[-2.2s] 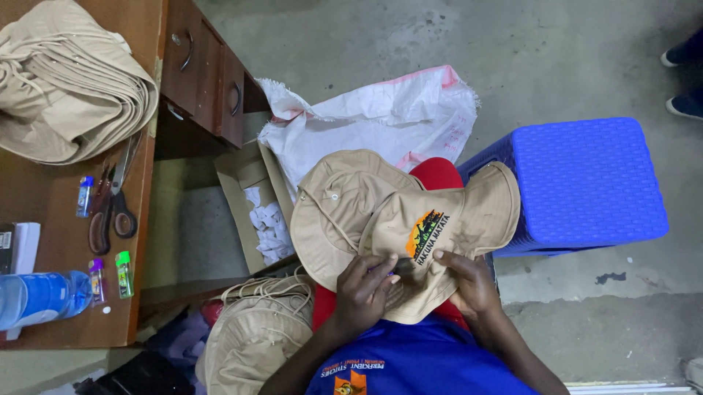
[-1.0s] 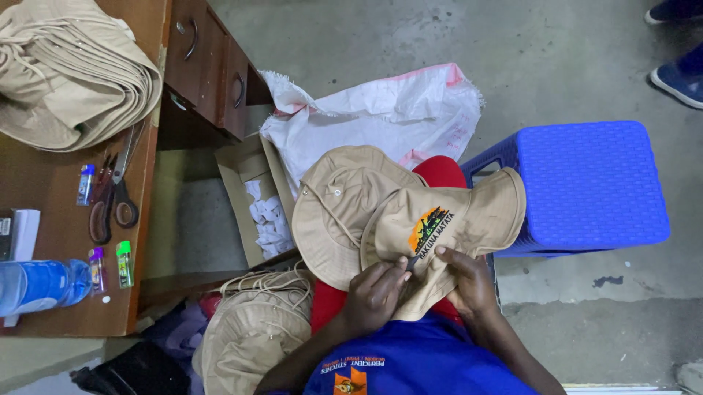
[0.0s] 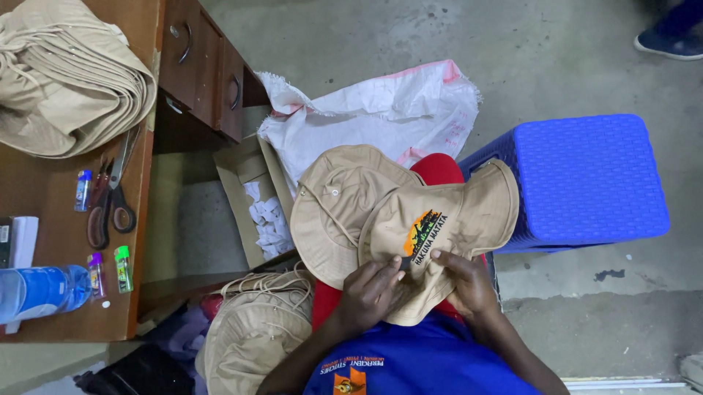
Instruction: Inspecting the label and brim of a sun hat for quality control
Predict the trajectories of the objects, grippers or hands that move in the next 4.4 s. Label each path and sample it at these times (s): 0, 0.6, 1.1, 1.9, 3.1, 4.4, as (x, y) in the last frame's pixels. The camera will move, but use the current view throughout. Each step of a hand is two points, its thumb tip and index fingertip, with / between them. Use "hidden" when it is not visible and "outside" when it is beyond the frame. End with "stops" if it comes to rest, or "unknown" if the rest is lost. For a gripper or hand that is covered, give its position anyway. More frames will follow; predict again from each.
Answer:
purple thread snips: (398, 269) (383, 260) (385, 263) (383, 253) (390, 250) (389, 253)
left hand: (399, 272)/(400, 259) (388, 265)/(393, 245) (384, 270)/(398, 253) (390, 268)/(402, 255) (398, 261)/(405, 259) (394, 264)/(400, 260)
right hand: (432, 255)/(423, 233) (427, 263)/(421, 239) (431, 272)/(427, 240) (430, 274)/(426, 244) (436, 275)/(431, 248) (436, 273)/(432, 244)

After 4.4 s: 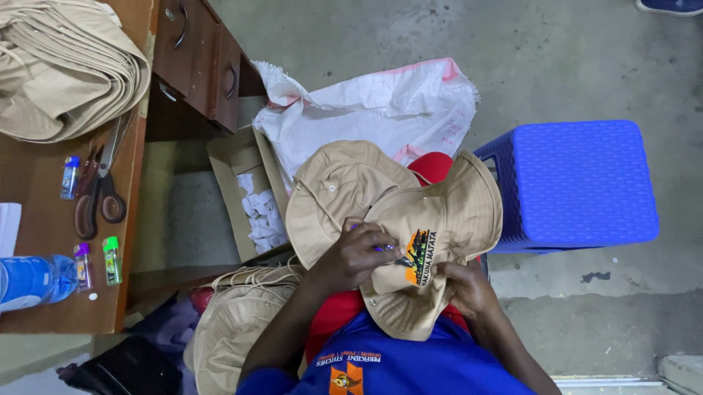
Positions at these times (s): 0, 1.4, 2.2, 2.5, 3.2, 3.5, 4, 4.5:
left hand: (392, 263)/(398, 258) (397, 263)/(403, 254) (399, 260)/(406, 254) (399, 260)/(405, 249) (402, 260)/(404, 255) (398, 258)/(403, 251) (400, 258)/(406, 252) (403, 259)/(409, 244)
right hand: (433, 271)/(429, 242) (422, 263)/(420, 240) (422, 258)/(422, 235) (426, 257)/(424, 233) (424, 256)/(423, 230) (425, 258)/(425, 232) (422, 257)/(422, 234) (430, 252)/(428, 229)

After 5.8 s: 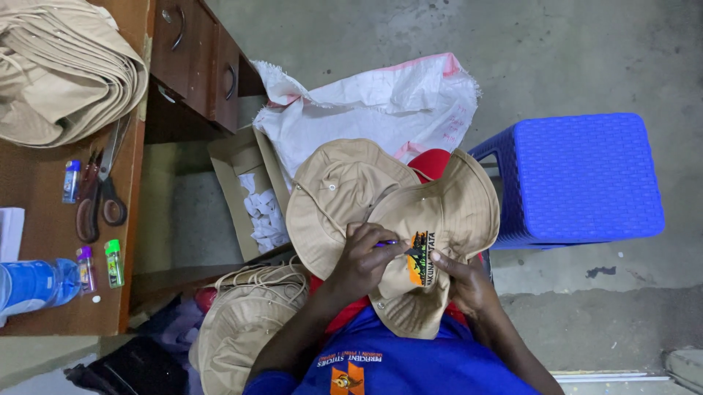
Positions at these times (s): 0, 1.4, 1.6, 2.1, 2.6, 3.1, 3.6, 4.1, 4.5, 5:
purple thread snips: (392, 246) (380, 256) (380, 253) (387, 251) (394, 252) (393, 255) (386, 252) stops
left hand: (401, 253)/(407, 250) (387, 256)/(392, 241) (389, 256)/(396, 241) (397, 253)/(402, 242) (402, 255)/(412, 244) (403, 255)/(414, 244) (397, 259)/(403, 240) stops
right hand: (424, 251)/(427, 227) (429, 259)/(421, 266) (429, 252)/(417, 241) (427, 250)/(416, 224) (427, 246)/(429, 223) (432, 247)/(437, 221) (425, 251)/(430, 224) stops

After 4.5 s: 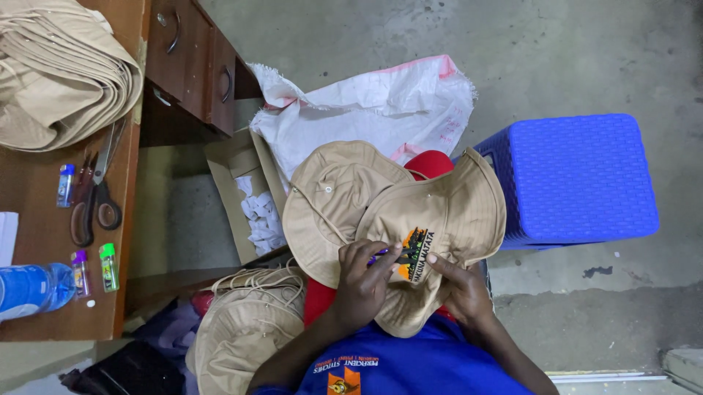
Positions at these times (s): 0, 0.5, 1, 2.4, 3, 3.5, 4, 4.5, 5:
beige sun hat with Hakuna Matata embroidery: (429, 238) (430, 238) (430, 236) (431, 236) (423, 238) (416, 241) stops
purple thread snips: (382, 258) (381, 254) (383, 253) (378, 251) hidden hidden (56, 320) (56, 320) (46, 315)
left hand: (388, 261)/(399, 245) (388, 262)/(398, 245) (388, 262)/(397, 240) (391, 253)/(396, 241) (127, 280)/(128, 273) (70, 295)/(71, 293) (271, 278)/(266, 259) (385, 267)/(387, 246) (78, 299)/(63, 299)
right hand: (427, 257)/(424, 228) (427, 255)/(423, 229) (426, 255)/(414, 237) (424, 259)/(418, 246) unknown

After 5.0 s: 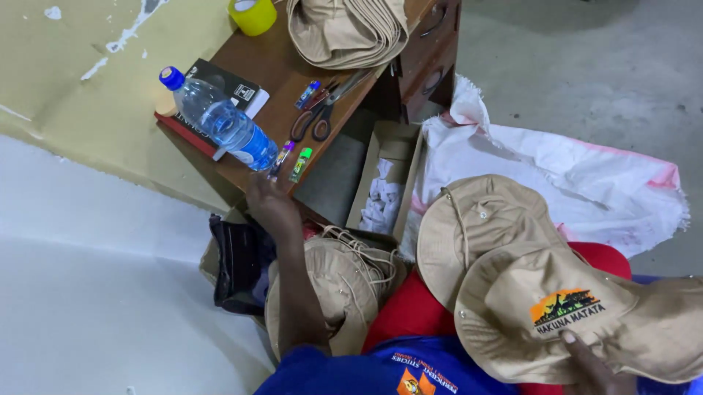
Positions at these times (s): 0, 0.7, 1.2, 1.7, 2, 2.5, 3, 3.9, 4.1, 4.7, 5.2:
beige sun hat with Hakuna Matata embroidery: (577, 318) (562, 313) (585, 319) (593, 321) (588, 326) (584, 328) (585, 327) (578, 329) (575, 329) (578, 330) (572, 330)
purple thread snips: (270, 176) (478, 246) (575, 315) (588, 321) (592, 310) (586, 308) (585, 307) (586, 315) (586, 316) (587, 311) (587, 320)
left hand: (278, 178)/(269, 172) (449, 251)/(461, 232) (540, 331)/(556, 306) (541, 326)/(557, 307) (541, 327)/(560, 305) (542, 338)/(561, 323) (531, 331)/(557, 323) (534, 334)/(553, 325) (535, 334)/(552, 327) (537, 333)/(552, 326) (534, 328)/(546, 328)
right hand: (559, 333)/(574, 306) (548, 327)/(566, 300) (558, 341)/(564, 317) (563, 341)/(567, 320) (577, 342)/(597, 311) (579, 351)/(597, 317) (576, 345)/(586, 314) (569, 348)/(575, 316) (568, 349)/(574, 317) (570, 346)/(577, 316) (559, 344)/(562, 313)

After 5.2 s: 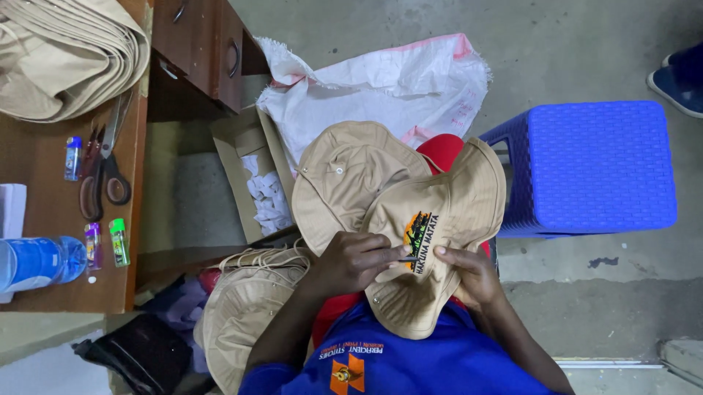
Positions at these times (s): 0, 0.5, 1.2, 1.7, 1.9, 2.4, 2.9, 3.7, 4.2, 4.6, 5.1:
beige sun hat with Hakuna Matata embroidery: (433, 233) (434, 232) (431, 228) (435, 231) (431, 229) (513, 136) (410, 195) (399, 204) (402, 205) (409, 201) (425, 206)
purple thread snips: (395, 261) (392, 255) (401, 326) (403, 278) (397, 272) (388, 232) (382, 203) (359, 213) (361, 227) (387, 240) hidden
left hand: (396, 263)/(405, 255) (401, 266)/(407, 254) (416, 330)/(441, 331) (410, 278)/(411, 232) (415, 269)/(419, 235) (290, 193)/(298, 176) (390, 217)/(393, 201) (384, 212)/(375, 208) (374, 197)/(373, 207) (392, 202)/(392, 210) (440, 235)/(418, 249)
right hand: (429, 253)/(422, 222) (431, 256)/(425, 227) (433, 266)/(420, 254) (439, 268)/(432, 254) (435, 262)/(426, 260) (490, 241)/(492, 235) (384, 285)/(369, 251) (422, 203)/(426, 198) (402, 244)/(410, 253) (431, 226)/(408, 230) (428, 236)/(429, 231)

